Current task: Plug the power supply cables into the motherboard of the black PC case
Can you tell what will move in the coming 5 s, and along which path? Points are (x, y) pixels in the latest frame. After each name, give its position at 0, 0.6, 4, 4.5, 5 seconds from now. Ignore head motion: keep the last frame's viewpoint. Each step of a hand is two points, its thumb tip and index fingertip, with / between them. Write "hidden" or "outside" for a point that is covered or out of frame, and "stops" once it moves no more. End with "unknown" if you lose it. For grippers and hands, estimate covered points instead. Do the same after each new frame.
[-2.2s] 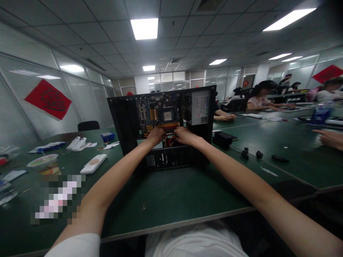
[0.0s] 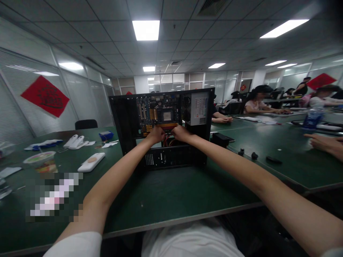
black PC case: (164, 129) (164, 130) hidden hidden (142, 139)
left hand: (164, 135)/(165, 136) (170, 145)/(167, 149) unknown
right hand: (174, 133)/(172, 136) (206, 149)/(202, 145) unknown

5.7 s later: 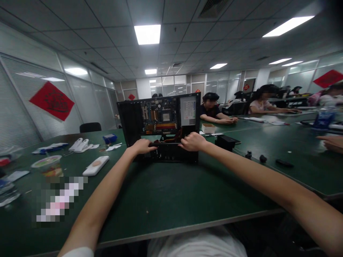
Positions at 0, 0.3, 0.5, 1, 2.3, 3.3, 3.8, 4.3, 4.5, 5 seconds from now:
multicolored power cable bundle with black connector: (167, 139) (167, 139) (167, 139) (167, 139) (166, 130) (164, 128) (166, 128) (165, 130) (167, 123) (168, 122)
left hand: (157, 148)/(151, 147) (160, 151)/(155, 150) (159, 151)/(155, 150) (157, 144)/(155, 146) (163, 132)/(166, 122) (163, 130)/(163, 120) (166, 129)/(165, 114) (163, 131)/(163, 119) (163, 123)/(164, 112) (162, 119)/(164, 116)
right hand: (179, 145)/(185, 143) (185, 144)/(191, 143) (185, 145)/(191, 144) (177, 144)/(182, 142) (161, 128)/(164, 132) (158, 128)/(160, 130) (163, 126)/(161, 128) (163, 128)/(162, 130) (165, 120)/(164, 122) (169, 112)/(164, 114)

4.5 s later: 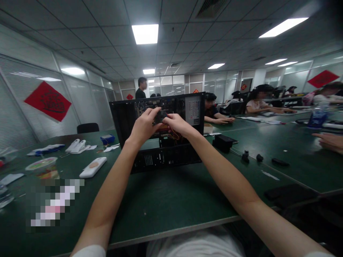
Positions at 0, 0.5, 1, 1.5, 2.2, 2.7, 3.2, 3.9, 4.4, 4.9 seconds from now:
multicolored power cable bundle with black connector: (165, 124) (165, 122) (166, 136) stops
left hand: (160, 124)/(161, 113) (159, 120)/(161, 117) (161, 135)/(163, 135) (161, 137)/(163, 136) (161, 137)/(163, 138) stops
right hand: (162, 121)/(161, 123) (166, 113)/(161, 115) (172, 133)/(170, 133) (173, 137)/(171, 137) (173, 138)/(171, 137) (171, 138)/(170, 137) (163, 137)/(163, 134) (167, 137)/(166, 135) (170, 136)/(168, 137) (171, 136)/(168, 137)

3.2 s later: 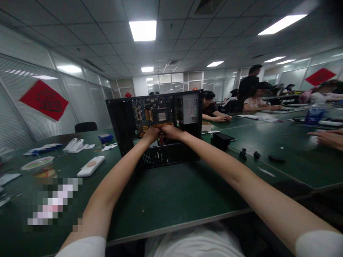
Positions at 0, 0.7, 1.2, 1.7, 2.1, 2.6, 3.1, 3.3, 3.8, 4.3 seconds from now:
left hand: (159, 135)/(161, 136) (159, 135)/(161, 136) (158, 135)/(160, 136) (159, 135)/(160, 137) (159, 135)/(161, 137) (168, 138)/(165, 143) (170, 142)/(166, 146) stops
right hand: (162, 135)/(161, 132) (165, 136)/(165, 133) (169, 134)/(167, 135) (169, 135)/(167, 135) (170, 134)/(167, 135) (177, 136)/(178, 136) (199, 146)/(196, 141) (199, 144)/(197, 141) (198, 143)/(198, 140) (198, 141)/(198, 139)

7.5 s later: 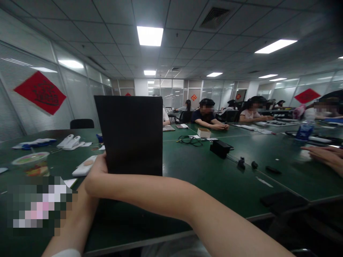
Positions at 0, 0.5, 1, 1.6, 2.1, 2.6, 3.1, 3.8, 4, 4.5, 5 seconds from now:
black PC case: hidden hidden (154, 143) (161, 131) (162, 132) stops
multicolored power cable bundle with black connector: (168, 140) (168, 140) (168, 140) (168, 140) (168, 140) (164, 144) (159, 140) (173, 132) (173, 131) (170, 128) (171, 127)

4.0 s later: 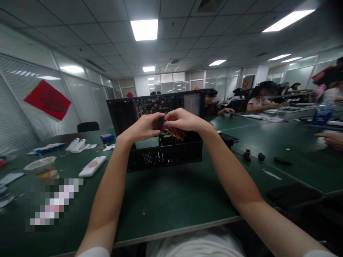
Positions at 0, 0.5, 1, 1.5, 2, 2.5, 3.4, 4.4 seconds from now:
multicolored power cable bundle with black connector: (168, 128) (166, 126) (166, 125) (166, 124) (166, 124) (168, 122) (165, 133) (166, 139)
left hand: (163, 132)/(167, 119) (160, 128)/(164, 114) (161, 127)/(163, 109) (164, 125)/(163, 112) (164, 125)/(164, 113) (162, 118)/(163, 113) (159, 129)/(162, 128) (162, 140)/(163, 140)
right hand: (163, 125)/(164, 126) (158, 122)/(158, 119) (160, 118)/(159, 111) (160, 119)/(159, 112) (160, 122)/(159, 113) (161, 114)/(164, 108) (171, 130)/(169, 129) (170, 145)/(170, 143)

